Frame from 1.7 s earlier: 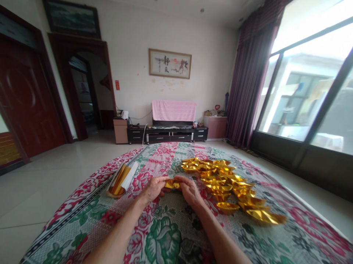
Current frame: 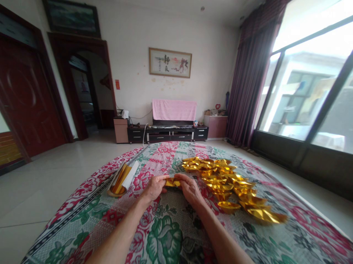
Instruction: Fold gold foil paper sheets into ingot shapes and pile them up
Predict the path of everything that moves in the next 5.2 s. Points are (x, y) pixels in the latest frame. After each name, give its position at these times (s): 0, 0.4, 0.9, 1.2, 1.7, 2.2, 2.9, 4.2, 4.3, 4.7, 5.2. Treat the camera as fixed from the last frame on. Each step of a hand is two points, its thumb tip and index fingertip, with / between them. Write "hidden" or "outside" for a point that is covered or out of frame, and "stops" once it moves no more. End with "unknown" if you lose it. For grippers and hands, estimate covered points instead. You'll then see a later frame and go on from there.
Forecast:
gold foil ingot: (173, 183) (173, 183) (173, 183) (173, 183) (173, 182) (173, 182) (174, 181) (177, 178) (177, 178) (176, 177) (180, 175)
right hand: (181, 181)/(174, 177) (181, 182)/(174, 178) (181, 181)/(173, 177) (181, 181)/(174, 177) (182, 182)/(175, 177) (182, 181)/(175, 177) (182, 180)/(177, 173) (187, 172)/(181, 176) (187, 170)/(182, 176) (192, 174)/(187, 172) (196, 177)/(197, 169)

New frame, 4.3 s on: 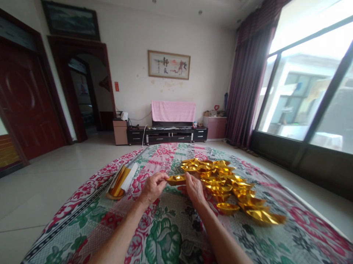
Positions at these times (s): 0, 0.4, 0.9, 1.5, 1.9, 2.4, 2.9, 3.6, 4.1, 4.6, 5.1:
gold foil ingot: (176, 180) (175, 178) (180, 176) (192, 173) stops
gold foil sheet with white back: (121, 180) (121, 180) (121, 180) (121, 180) (121, 180) (121, 180) (121, 180) (121, 180) (121, 180) (124, 171) (124, 171)
left hand: (166, 182)/(169, 179) (164, 183)/(167, 182) (169, 180)/(172, 180) (177, 178)/(181, 178) (180, 176)/(183, 176) (181, 176)/(185, 172) (171, 178)/(175, 173) (139, 171)/(142, 165) (130, 177)/(130, 171) stops
right hand: (186, 172)/(181, 177) (191, 176)/(186, 174) (195, 178)/(196, 171) (188, 181)/(181, 177) (197, 179)/(194, 174) (197, 180)/(193, 176) (186, 185)/(178, 184) (182, 190)/(175, 190) stops

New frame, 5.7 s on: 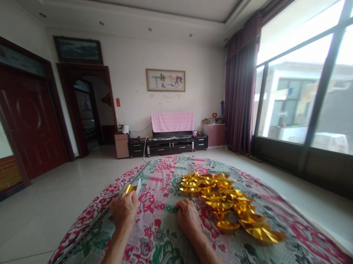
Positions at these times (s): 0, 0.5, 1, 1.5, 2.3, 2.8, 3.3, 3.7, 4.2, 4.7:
gold foil sheet with white back: (130, 191) (157, 200) (167, 201) (163, 207) (165, 203) (165, 205) (165, 211) (164, 218) (161, 216) (162, 207)
left hand: (134, 192)/(133, 194) (162, 205)/(163, 212) (169, 203)/(171, 210) (155, 202)/(155, 193) (156, 198)/(157, 197) (162, 208)/(164, 203) (160, 210)/(164, 206) (156, 213)/(164, 213) (158, 223)/(160, 220) (159, 206)/(155, 216)
right hand: (183, 209)/(176, 209) (183, 208)/(177, 202) (180, 210)/(174, 208) (180, 206)/(172, 204) (178, 201)/(174, 195) (177, 204)/(175, 201) (180, 212)/(176, 209) (182, 223)/(175, 223) (179, 217)/(174, 221) (177, 206)/(175, 202)

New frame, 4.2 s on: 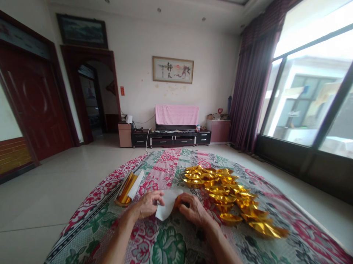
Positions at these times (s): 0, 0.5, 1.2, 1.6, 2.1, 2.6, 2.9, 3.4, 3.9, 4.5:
gold foil sheet with white back: (168, 203) (169, 195) (170, 196) (171, 198) (171, 198) (170, 193) stops
left hand: (161, 210)/(163, 207) (163, 194)/(159, 203) (162, 194)/(161, 191) (163, 195)/(161, 191) (162, 192)/(164, 192) (163, 187)/(162, 178) (164, 187)/(161, 177) (164, 187)/(166, 185) (162, 186)/(160, 184) (160, 185)/(161, 185)
right hand: (182, 206)/(178, 209) (181, 196)/(179, 192) (180, 195)/(180, 194) (180, 198)/(180, 190) (180, 197)/(178, 194) (180, 189)/(182, 181) (182, 189)/(182, 182) (184, 186)/(184, 180) (185, 187)/(183, 185) (185, 187)/(183, 188)

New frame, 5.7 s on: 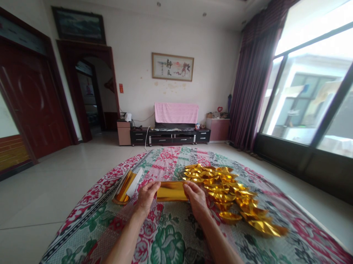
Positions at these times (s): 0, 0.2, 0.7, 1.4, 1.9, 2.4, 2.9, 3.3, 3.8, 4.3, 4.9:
gold foil sheet with white back: (172, 191) (172, 191) (172, 191) (172, 192) (173, 192) (172, 195) (173, 201) stops
left hand: (160, 183)/(160, 181) (160, 183)/(160, 181) (160, 183)/(160, 182) (161, 185)/(161, 183) (161, 185)/(162, 184) (160, 187)/(161, 190) (159, 192)/(161, 197) (160, 192)/(161, 196) (161, 193)/(162, 191) (162, 193)/(165, 195) (168, 197)/(166, 195)
right hand: (185, 185)/(183, 184) (185, 185)/(183, 183) (186, 185)/(184, 184) (187, 184)/(186, 185) (187, 185)/(185, 186) (187, 189)/(184, 188) (187, 193)/(184, 196) (187, 194)/(184, 197) (187, 194)/(185, 195) (180, 200)/(179, 199) (179, 200)/(179, 198)

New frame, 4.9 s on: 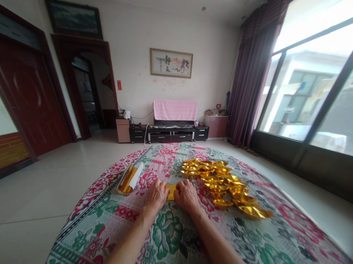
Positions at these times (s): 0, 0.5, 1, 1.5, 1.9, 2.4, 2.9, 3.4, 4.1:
left hand: (167, 188)/(166, 187) (169, 195)/(166, 186) (168, 196)/(166, 186) (168, 196)/(166, 186) (170, 196)/(166, 186) (159, 198)/(164, 184) (153, 199)/(164, 184) (163, 187)/(163, 181) (162, 193)/(166, 181)
right hand: (178, 190)/(178, 189) (175, 196)/(177, 192) (181, 193)/(176, 189) (182, 194)/(179, 191) (180, 197)/(178, 193) (180, 197)/(178, 193) (180, 197)/(178, 192) (180, 197)/(180, 184) (181, 191)/(181, 178)

